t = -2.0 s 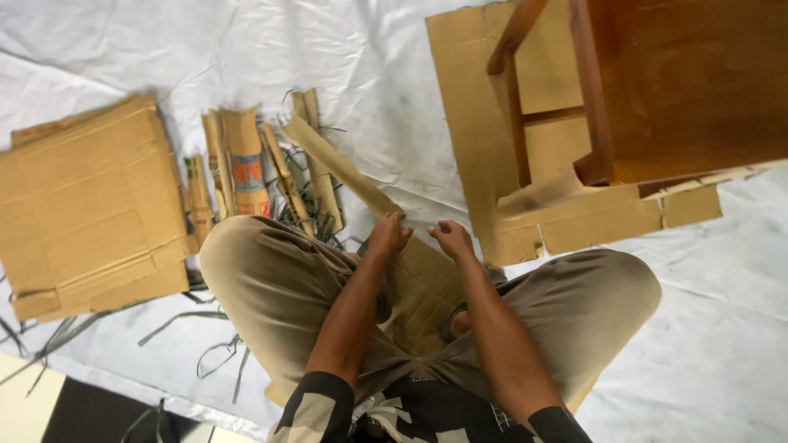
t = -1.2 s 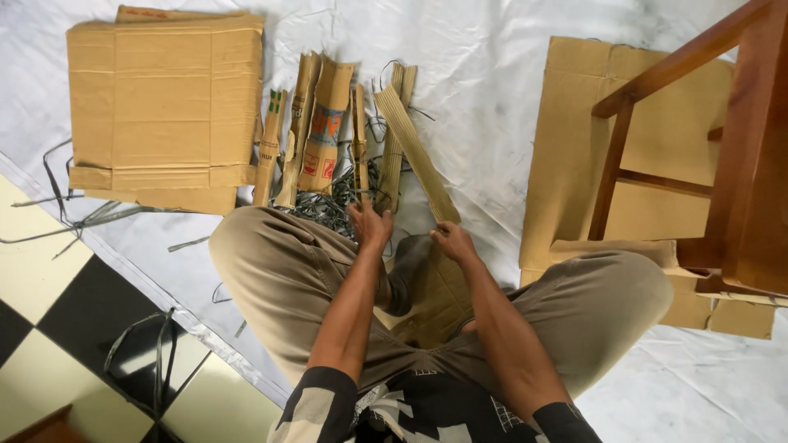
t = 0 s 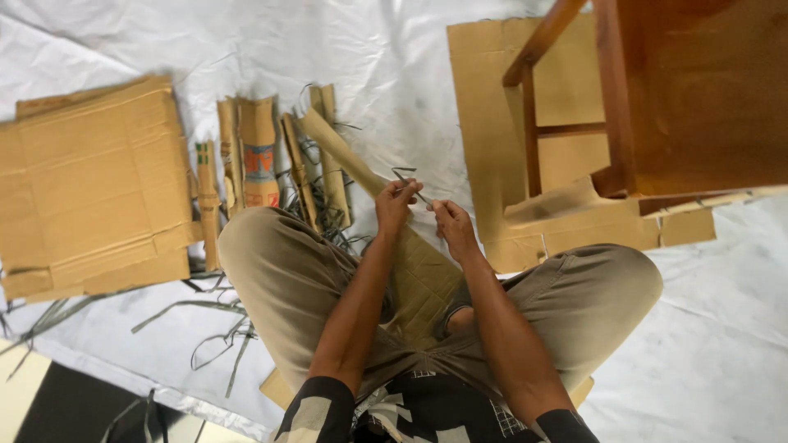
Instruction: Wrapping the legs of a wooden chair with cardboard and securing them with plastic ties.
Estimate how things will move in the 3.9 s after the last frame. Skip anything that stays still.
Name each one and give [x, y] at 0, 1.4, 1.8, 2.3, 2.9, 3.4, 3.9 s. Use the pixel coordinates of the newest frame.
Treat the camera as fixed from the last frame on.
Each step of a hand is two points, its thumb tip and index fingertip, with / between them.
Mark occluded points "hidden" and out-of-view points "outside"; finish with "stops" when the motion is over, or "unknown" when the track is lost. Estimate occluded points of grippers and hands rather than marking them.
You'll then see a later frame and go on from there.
rolled cardboard sleeve: [554, 202] [610, 208] [609, 206] [613, 207] [605, 207] [603, 206] [598, 212]
gray plastic tie: [414, 190] [630, 224] [609, 273] hidden hidden hidden hidden
left hand: [415, 182]/[412, 180] [605, 220]/[612, 177] [605, 224]/[621, 174] [600, 225]/[620, 178] [592, 229]/[611, 183] [586, 228]/[607, 183] [591, 197]/[602, 184]
right hand: [435, 202]/[429, 208] [644, 226]/[634, 225] [623, 225]/[628, 215] [610, 205]/[635, 219] [599, 200]/[627, 196] [602, 203]/[629, 204] [600, 204]/[619, 203]

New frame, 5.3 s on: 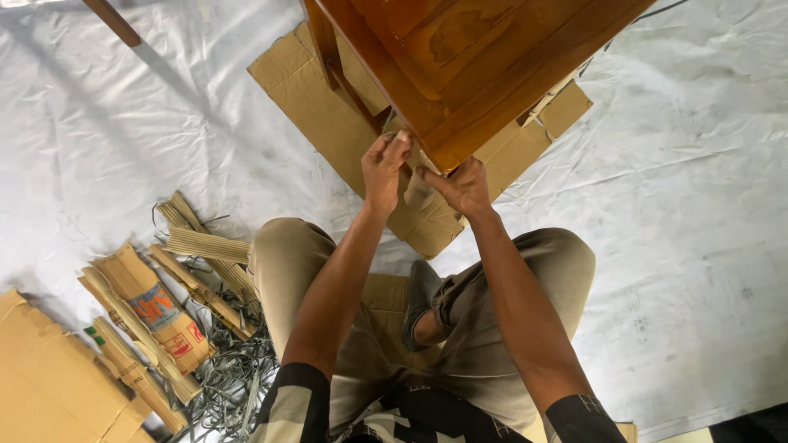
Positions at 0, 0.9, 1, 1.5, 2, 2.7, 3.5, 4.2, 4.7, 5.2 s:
gray plastic tie: [401, 138] [394, 173] [394, 175] [418, 182] [421, 182] [428, 179] [422, 184] [428, 184] stops
left hand: [406, 133]/[408, 136] [416, 170]/[414, 172] [416, 172]/[414, 173] [422, 178]/[421, 180] [427, 181]/[425, 181] [424, 191]/[423, 183] [427, 194]/[423, 184] [427, 194]/[427, 188] stops
right hand: [421, 170]/[435, 155] [419, 164]/[460, 148] [425, 168]/[457, 155] [450, 182]/[445, 181] [433, 187]/[430, 193] [440, 188]/[438, 181] [431, 180]/[429, 187] [424, 195]/[426, 202] [443, 206]/[441, 200] [445, 217]/[441, 212]

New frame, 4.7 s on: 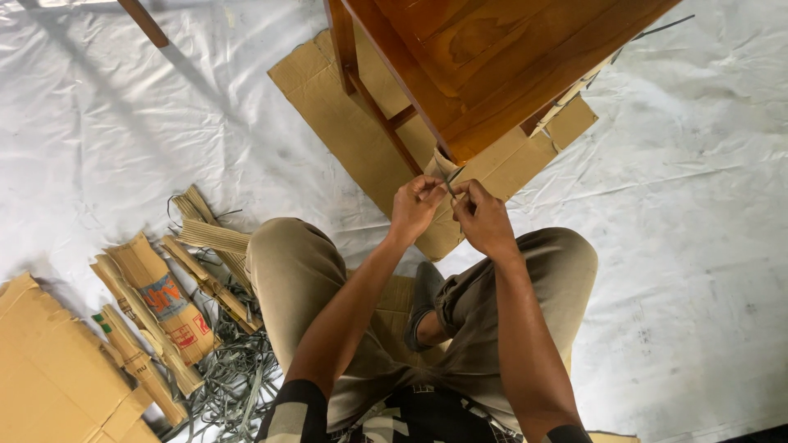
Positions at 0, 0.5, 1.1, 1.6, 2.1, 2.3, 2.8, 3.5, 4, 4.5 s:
left hand: [444, 191]/[445, 187] [441, 188]/[441, 188] [445, 186]/[442, 189] [440, 186]/[439, 190] [435, 198]/[433, 195] [435, 192]/[434, 191] [436, 177]/[440, 182] [437, 172]/[445, 174] [443, 194]/[452, 174] [445, 194]/[453, 183]
right hand: [455, 204]/[453, 198] [456, 215]/[453, 210] [461, 225]/[457, 222] [450, 200]/[447, 196] [450, 194]/[442, 186] [447, 195]/[442, 190] [445, 188]/[444, 186] [451, 186]/[451, 190] stops

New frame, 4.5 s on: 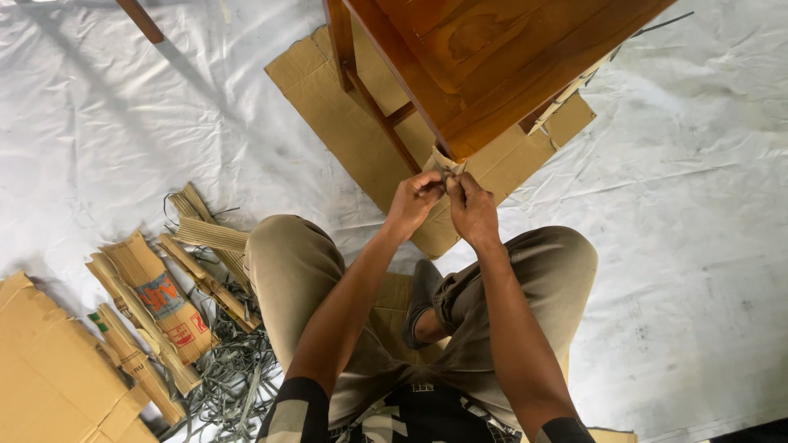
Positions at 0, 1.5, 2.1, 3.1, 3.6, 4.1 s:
left hand: [446, 192]/[453, 180] [426, 158]/[427, 154] [420, 185]/[438, 181] [446, 198]/[454, 190] [441, 198]/[442, 186] [445, 185]/[443, 182]
right hand: [449, 181]/[448, 191] [462, 189]/[453, 182] [468, 172]/[462, 166] [459, 181]/[458, 185] [453, 182]/[450, 186] [449, 184]/[448, 180]

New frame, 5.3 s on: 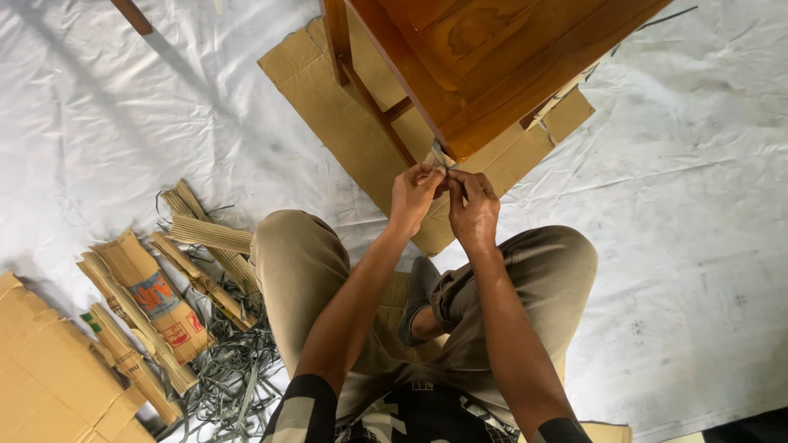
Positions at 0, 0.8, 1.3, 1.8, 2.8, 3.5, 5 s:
right hand: [453, 179]/[449, 175] [452, 181]/[447, 176] [460, 171]/[467, 162] [466, 162]/[477, 160] [466, 167]/[464, 174] [468, 160]/[463, 166] [500, 167]/[490, 154]

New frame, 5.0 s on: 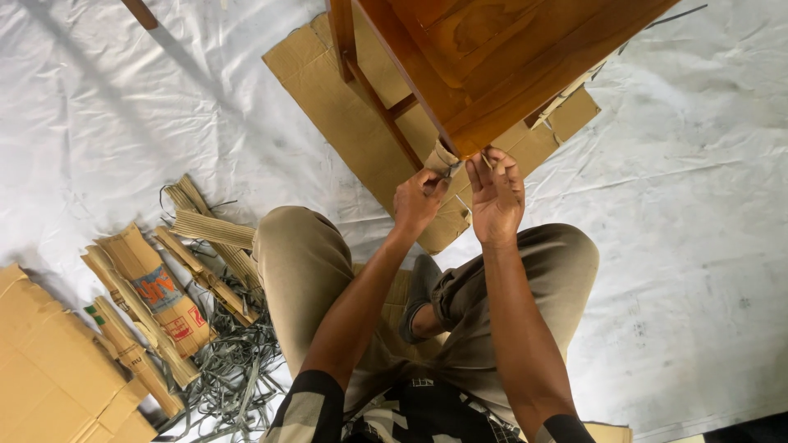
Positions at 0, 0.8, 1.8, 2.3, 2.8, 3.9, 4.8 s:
gray plastic tie: [451, 169] [451, 150] stops
gray plastic tie: hidden hidden [304, 278] [304, 272] [307, 262] [363, 205] [422, 193]
left hand: [447, 185]/[443, 183] [411, 208]/[410, 206] [303, 294]/[298, 291] [312, 297]/[303, 294] [301, 265]/[297, 260] [342, 196]/[342, 199] [424, 186]/[424, 191]
right hand: [504, 167]/[493, 153] [425, 192]/[424, 192] [326, 271]/[326, 268] [322, 274]/[323, 271] [314, 263]/[313, 257] [387, 211]/[386, 216] [439, 212]/[429, 220]

